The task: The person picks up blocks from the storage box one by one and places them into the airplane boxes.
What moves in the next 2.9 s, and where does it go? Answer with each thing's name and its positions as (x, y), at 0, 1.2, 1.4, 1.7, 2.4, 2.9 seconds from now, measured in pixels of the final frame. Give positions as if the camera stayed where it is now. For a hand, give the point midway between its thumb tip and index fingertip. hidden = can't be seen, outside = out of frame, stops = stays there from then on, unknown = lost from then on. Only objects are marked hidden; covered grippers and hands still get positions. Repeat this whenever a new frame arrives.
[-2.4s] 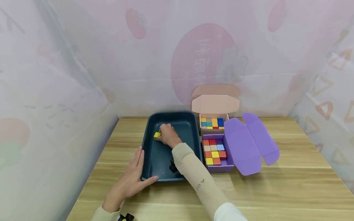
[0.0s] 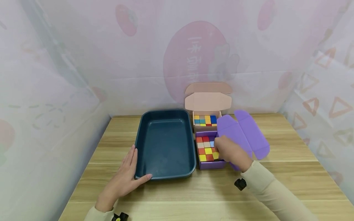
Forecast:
purple cardboard airplane box: (230, 138) (230, 138) (230, 138) (230, 138) (230, 138) (220, 147)
right hand: (213, 155) (211, 151) (211, 151) (208, 152) (212, 168) (208, 163)

